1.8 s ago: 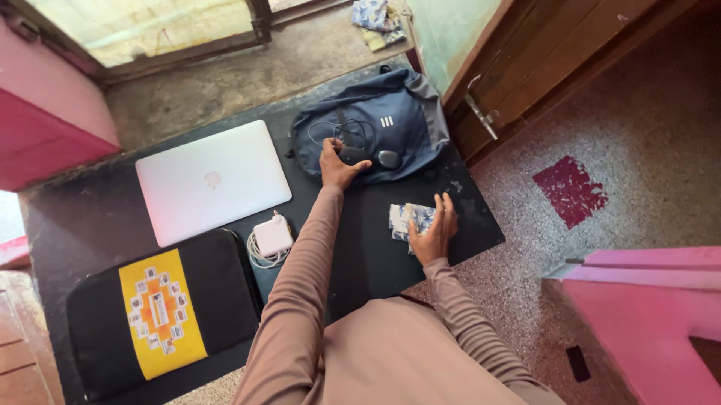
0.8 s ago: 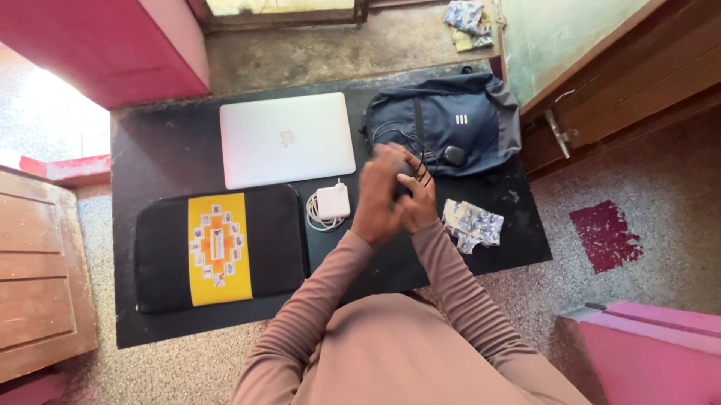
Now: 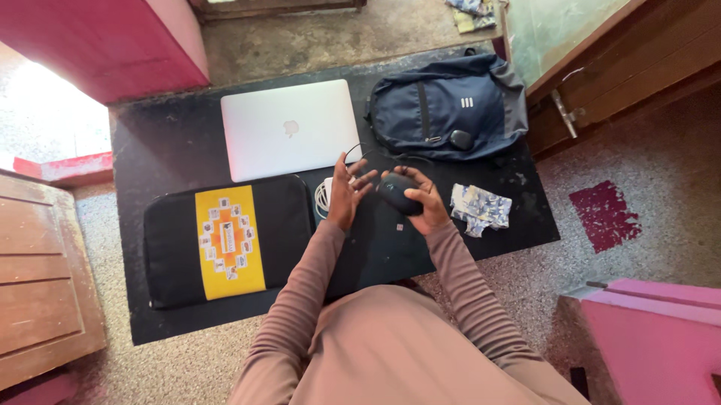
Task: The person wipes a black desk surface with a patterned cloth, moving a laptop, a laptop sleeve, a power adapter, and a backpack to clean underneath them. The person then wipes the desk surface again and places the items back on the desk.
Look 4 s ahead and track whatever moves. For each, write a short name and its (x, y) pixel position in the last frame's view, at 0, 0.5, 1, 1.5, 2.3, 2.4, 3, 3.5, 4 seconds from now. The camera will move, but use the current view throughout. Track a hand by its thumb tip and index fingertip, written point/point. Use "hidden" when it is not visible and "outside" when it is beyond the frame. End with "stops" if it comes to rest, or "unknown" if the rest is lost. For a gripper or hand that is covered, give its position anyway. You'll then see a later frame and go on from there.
black wired mouse: (400, 194) (368, 228) (354, 224) hidden hidden hidden hidden (330, 231) (330, 231)
blue and white patterned cloth: (480, 208) (480, 208) (480, 208) (480, 208) (480, 208) (480, 208) (454, 204) (438, 217) (454, 211)
white power adapter with cable: (328, 194) (328, 194) (328, 194) (338, 180) (338, 175) stops
left hand: (342, 164)/(347, 151) (361, 213)/(341, 187) (358, 233)/(342, 208) (355, 224)/(338, 201) (357, 235)/(330, 197) (358, 236)/(331, 197) (361, 242)/(329, 198) (392, 232)/(364, 203) (426, 212)/(420, 185)
right hand: (407, 191)/(400, 170) (377, 208)/(375, 205) (367, 221)/(392, 191) (355, 214)/(355, 190) (362, 208)/(369, 190) (359, 209)/(367, 188) (423, 221)/(447, 194) (430, 238)/(430, 220) (444, 232)/(448, 209)

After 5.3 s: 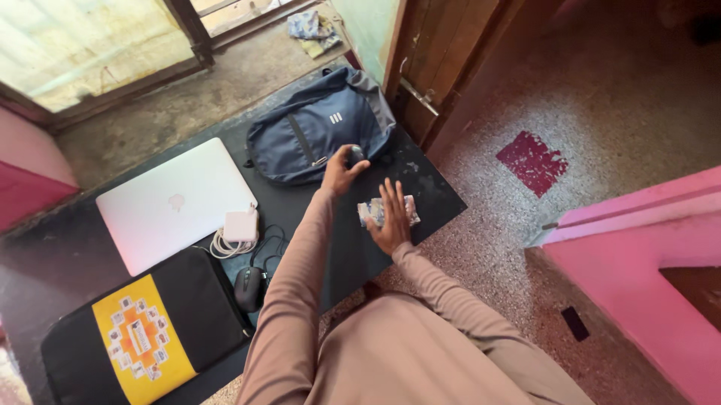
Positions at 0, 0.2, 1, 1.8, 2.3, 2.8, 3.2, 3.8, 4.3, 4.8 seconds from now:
small black earbud case: (355, 155) (363, 167) (338, 189) (294, 234) (220, 289) (225, 289) (232, 289) (237, 273) stops
navy blue backpack: (320, 126) (320, 126) (320, 126) (320, 126) (320, 126) (320, 126) (320, 126) (328, 124) (320, 115) (340, 127)
blue and white patterned cloth: (388, 211) (397, 218) (397, 218) (397, 218) (397, 218) (397, 218) (392, 217) (388, 209) (401, 188) (369, 176)
left hand: (368, 167)/(357, 146) (373, 182)/(371, 156) (328, 174)/(354, 161) (277, 214)/(294, 208) (246, 278)/(215, 260) (245, 286)/(228, 263) (237, 282)/(231, 257) (303, 171)/(277, 180) (293, 134)/(292, 124) (291, 149)/(311, 137)
right hand: (364, 217)/(380, 185) (367, 200)/(368, 167) (339, 226)/(348, 177) (321, 253)/(323, 210) (332, 255)/(334, 229) (341, 252)/(344, 225) (376, 234)/(384, 204) (387, 224)/(380, 206) (401, 192)/(408, 174) (372, 186)/(356, 171)

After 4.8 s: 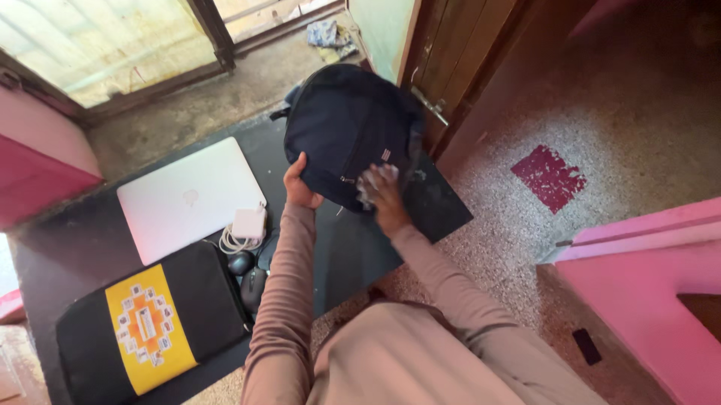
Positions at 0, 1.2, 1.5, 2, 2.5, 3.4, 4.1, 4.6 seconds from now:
navy blue backpack: (351, 135) (396, 183) (390, 185) (385, 196) (331, 191) (345, 197) (374, 179) (228, 241)
blue and white patterned cloth: (377, 183) (469, 153) (459, 168) (459, 139) (374, 206) (398, 228) hidden hidden
left hand: (303, 154)/(323, 143) (383, 141)/(386, 113) (369, 144)/(371, 121) (364, 159)/(367, 137) (278, 150)/(289, 131) (332, 120)/(332, 110) (312, 166)/(295, 154) (103, 286)/(112, 265)
right hand: (380, 193)/(364, 178) (470, 170)/(472, 152) (461, 166)/(470, 151) (457, 150)/(466, 128) (385, 210)/(371, 197) (396, 233)/(390, 223) (380, 241)/(381, 223) (329, 223)/(318, 217)

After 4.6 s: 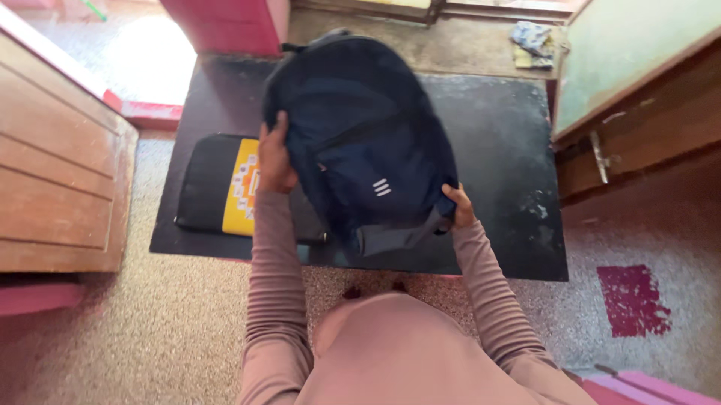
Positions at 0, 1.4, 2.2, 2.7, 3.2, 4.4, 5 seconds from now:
navy blue backpack: (360, 146) (251, 176) stops
blue and white patterned cloth: hidden (447, 194) (449, 171) (522, 159) (476, 139) (477, 127) (478, 125)
left hand: (282, 113)/(289, 104) (338, 173)/(324, 150) (429, 217)/(417, 185) (439, 192)/(429, 167) (436, 188)/(427, 164) (443, 171)/(433, 157) (445, 169)/(434, 154)
right hand: (447, 186)/(437, 176) (430, 208)/(431, 186) (432, 184)/(438, 163) (498, 169)/(520, 155) (451, 146)/(472, 128) (455, 134)/(462, 122) (457, 131)/(463, 119)

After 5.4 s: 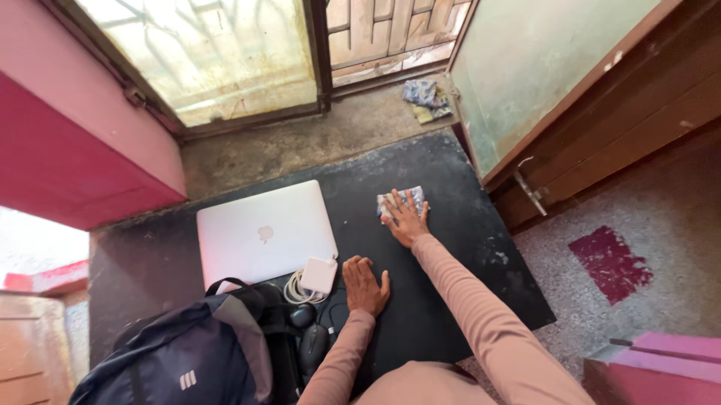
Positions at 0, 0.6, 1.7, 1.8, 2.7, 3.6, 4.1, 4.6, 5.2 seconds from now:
blue and white patterned cloth: (401, 202) (401, 203) (382, 206) (371, 212) (407, 159) (380, 190) stops
left hand: (386, 273)/(369, 263) (388, 271)/(371, 262) (380, 239)/(368, 236) (380, 242)/(371, 240) (361, 230)/(356, 233) (370, 239)/(364, 241) stops
right hand: (382, 218)/(385, 201) (384, 218)/(386, 200) (377, 223)/(371, 203) (374, 232)/(362, 214) (392, 175)/(398, 152) (426, 155)/(401, 158) (407, 140)/(393, 147) (365, 209)/(364, 188) (383, 195)/(374, 180)

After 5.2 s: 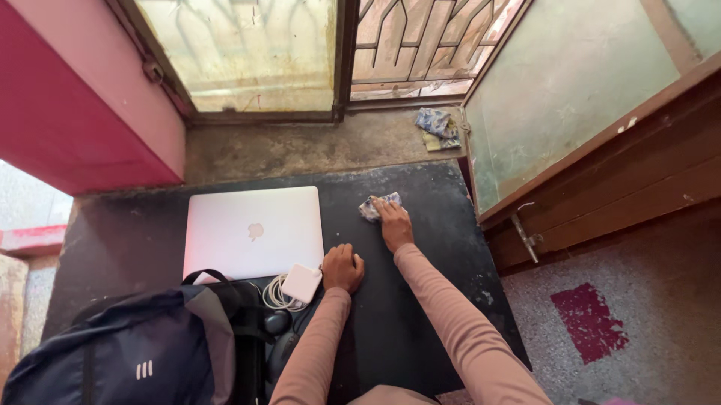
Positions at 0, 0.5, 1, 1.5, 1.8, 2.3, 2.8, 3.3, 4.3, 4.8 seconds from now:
blue and white patterned cloth: (380, 206) (382, 216) (397, 243) (397, 248) (394, 249) (393, 246) (392, 246) (403, 240) stops
left hand: (356, 256)/(351, 256) (359, 254)/(353, 254) (369, 282)/(354, 264) (371, 295)/(355, 264) (371, 295)/(354, 266) (370, 294)/(353, 266) (369, 293)/(352, 266) (370, 293)/(353, 266) (370, 291)/(354, 264) (365, 289)/(349, 263)
right hand: (382, 215)/(374, 199) (395, 224)/(391, 209) (390, 255)/(395, 235) (388, 266)/(395, 239) (385, 265)/(391, 242) (379, 263)/(388, 240) (380, 264)/(388, 240) (391, 254)/(400, 232) (390, 250)/(401, 228) (386, 250)/(398, 228)

